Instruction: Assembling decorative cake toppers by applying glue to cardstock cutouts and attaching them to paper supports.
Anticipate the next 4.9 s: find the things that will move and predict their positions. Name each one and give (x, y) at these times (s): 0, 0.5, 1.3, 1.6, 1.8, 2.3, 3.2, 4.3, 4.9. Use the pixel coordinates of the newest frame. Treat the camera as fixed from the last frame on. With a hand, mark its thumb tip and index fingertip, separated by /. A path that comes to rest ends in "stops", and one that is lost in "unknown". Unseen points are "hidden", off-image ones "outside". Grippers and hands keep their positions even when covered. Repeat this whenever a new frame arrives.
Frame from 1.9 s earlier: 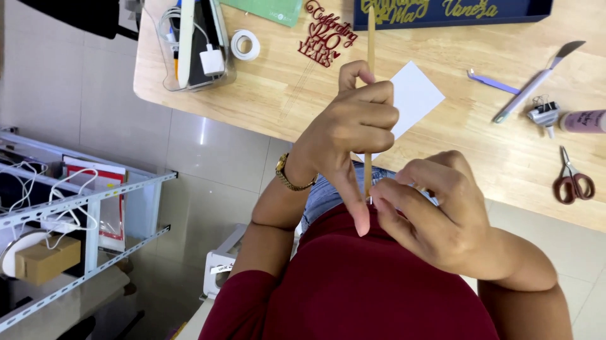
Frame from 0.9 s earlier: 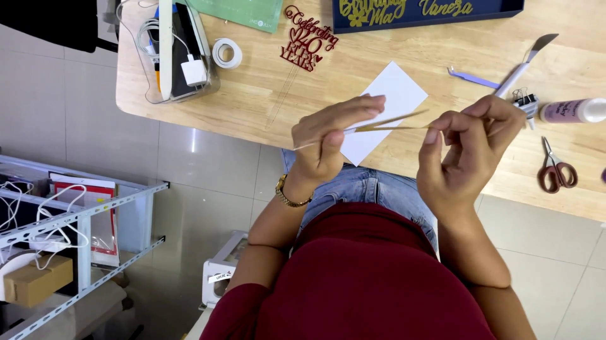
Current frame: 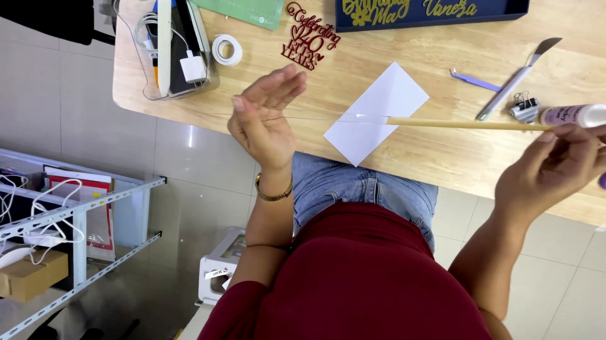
tan backing strip: (469, 125) (568, 178) hidden hidden hidden hidden hidden hidden hidden
white rectangular card: (376, 113) (376, 113) (376, 113) (376, 113) (376, 113) (376, 113) (366, 108) (353, 127) (353, 127)
gold script name cutout with white back: (451, 7) (451, 7) (451, 7) (451, 7) (451, 7) (451, 7) (451, 7) outside outside
left hand: (234, 104)/(279, 77) (357, 73)/(360, 94) (409, 114)/(407, 61) (417, 91)/(468, 94) (429, 117)/(438, 141) (246, 84)/(230, 89) (364, 126)/(356, 108) (348, 113)/(357, 100) (339, 106)/(345, 91)
right hand: (559, 139)/(555, 133) (597, 164)/(586, 169) (421, 132)/(393, 97) (423, 127)/(471, 84) (430, 160)/(476, 121) (510, 182)/(552, 165) (474, 126)/(487, 108) (453, 8)/outside (452, 14)/outside

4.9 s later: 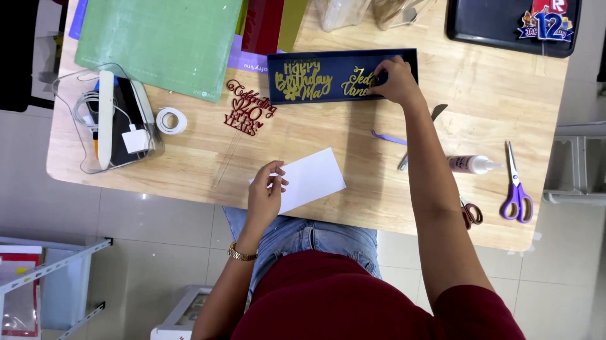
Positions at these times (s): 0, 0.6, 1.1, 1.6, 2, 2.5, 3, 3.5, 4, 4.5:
gold script name cutout with white back: (365, 83) (360, 90) (356, 93) (320, 175) (307, 191) (293, 204) (292, 201) (291, 206) (300, 201) (296, 200)
left hand: (278, 177)/(283, 164) (281, 182)/(287, 168) (291, 179)/(297, 159) (319, 193)/(326, 170) (318, 197)/(324, 173) (321, 171)/(325, 168) (319, 170)/(323, 168) (321, 175)/(326, 172) (322, 171)/(325, 166) (319, 174)/(318, 171)
right hand: (367, 95)/(375, 78) (369, 97)/(378, 78) (371, 87)/(377, 73) (355, 131)/(360, 120) (346, 141)/(350, 125) (341, 149)/(345, 134) (338, 151)/(340, 139) (329, 151)/(330, 153) (336, 145)/(338, 148) (331, 148)/(333, 150)

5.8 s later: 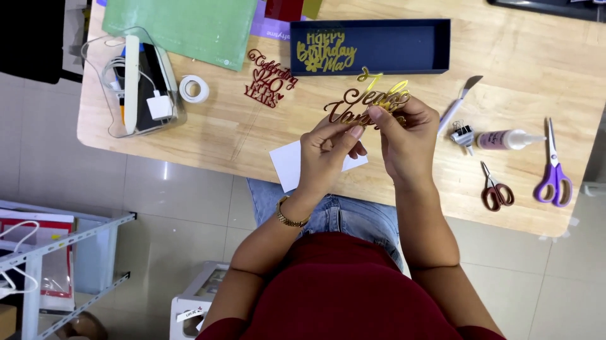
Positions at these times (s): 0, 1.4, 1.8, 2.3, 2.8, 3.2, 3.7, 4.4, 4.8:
gold script name cutout with white back: (367, 102) (313, 47) (331, 70) (369, 111) (352, 159) stops
left hand: (361, 129)/(363, 124) (328, 71)/(326, 71) (340, 97)/(336, 93) (362, 135)/(350, 116) (338, 154)/(341, 144) (347, 155)/(344, 146) (347, 155)/(345, 145) (346, 156)/(345, 150) (346, 155)/(345, 151)
right hand: (369, 108)/(376, 105) (363, 114)/(359, 105) (355, 116)/(351, 97) (371, 124)/(368, 121) (361, 158)/(360, 158) (363, 159)/(357, 151) (367, 169)/(371, 151) (385, 158)/(375, 152) (384, 157)/(374, 152)

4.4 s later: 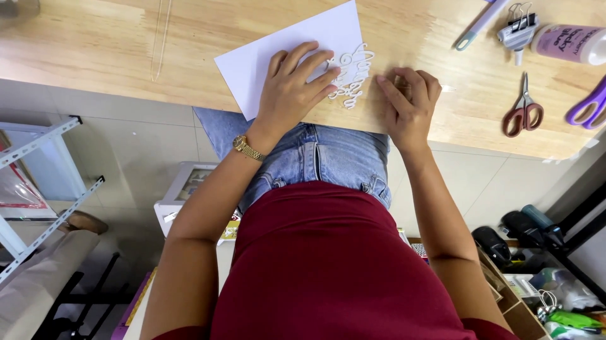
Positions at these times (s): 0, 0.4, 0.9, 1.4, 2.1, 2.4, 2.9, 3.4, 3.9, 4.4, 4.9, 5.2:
silver glue tube with binder clip: (518, 33) (518, 33) (518, 33) (518, 33) (518, 33) (511, 75) (386, 127) (557, 121) (383, 114) (435, 65) (415, 77) (401, 93)
small white glue cap: (518, 57) (518, 57) (518, 57) (518, 57) (518, 57) (461, 89) (370, 140) (333, 143) (282, 11) stops
left hand: (334, 80)/(333, 72) (335, 80)/(333, 74) (339, 84)/(334, 63) (339, 80)/(333, 67) (324, 80)/(330, 74) (340, 90)/(349, 77) (368, 149)/(362, 137) (333, 146)/(332, 156) (317, 78)/(306, 59) (333, 117)/(333, 98) (334, 103)/(327, 80) (333, 95)/(328, 82)
right hand: (393, 85)/(379, 77) (392, 84)/(379, 76) (395, 84)/(379, 77) (390, 83)/(385, 75) (514, 58)/(551, 37) (500, 74)/(520, 58) (378, 132)/(378, 127) (564, 124)/(555, 104) (387, 120)/(370, 90) (435, 73)/(425, 60) (417, 82)/(404, 77) (409, 100)/(396, 83)

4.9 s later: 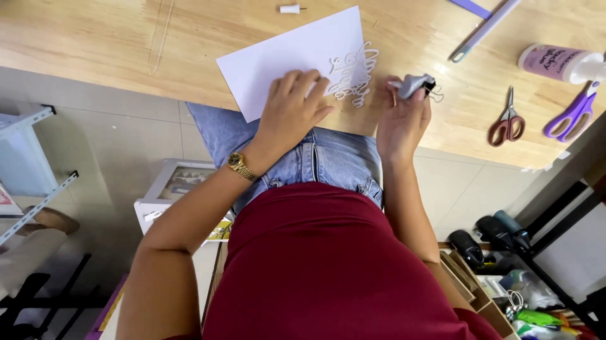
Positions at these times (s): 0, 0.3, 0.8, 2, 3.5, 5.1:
white rectangular card: (294, 64) (303, 73) (298, 87) stops
gold script name cutout with white back: (352, 75) (351, 79) (366, 89) (435, 205) (427, 194) (422, 193)
silver glue tube with binder clip: (414, 86) (401, 103) (446, 118) (437, 309) (428, 290) (416, 295)
left hand: (336, 107)/(331, 85) (336, 99)/(332, 87) (352, 121)/(337, 83) (388, 271)/(329, 276) (380, 257)/(350, 262) (380, 254)/(346, 260)
right hand: (417, 91)/(405, 86) (411, 109)/(398, 92) (461, 126)/(441, 107) (425, 331)/(443, 280) (424, 312)/(434, 263) (414, 318)/(441, 283)

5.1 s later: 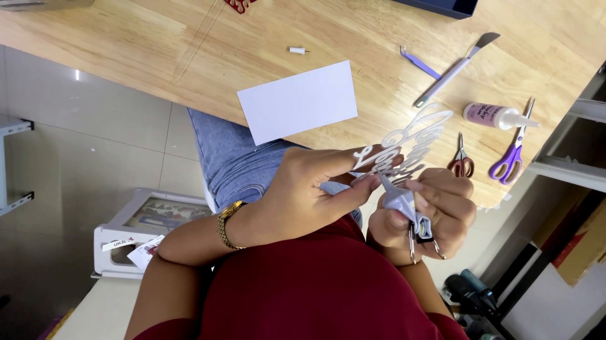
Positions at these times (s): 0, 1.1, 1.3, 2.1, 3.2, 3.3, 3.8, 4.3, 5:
gold script name cutout with white back: (402, 148) (400, 148) (367, 86) (391, 147) stops
silver glue tube with binder clip: (402, 204) (433, 248) (524, 277) (437, 192) (437, 192) (446, 191) (447, 191) (445, 187) (410, 203)
left hand: (374, 179)/(347, 189) (376, 177)/(379, 171) (355, 127)/(346, 131) (369, 177)/(385, 148) stops
right hand: (402, 218)/(420, 206) (439, 222)/(442, 228) (529, 286)/(502, 266) (432, 202)/(446, 189) (436, 203)/(448, 194) (447, 202)/(457, 198) (454, 199)/(459, 200) (448, 195)/(452, 194) (411, 220)/(426, 202)

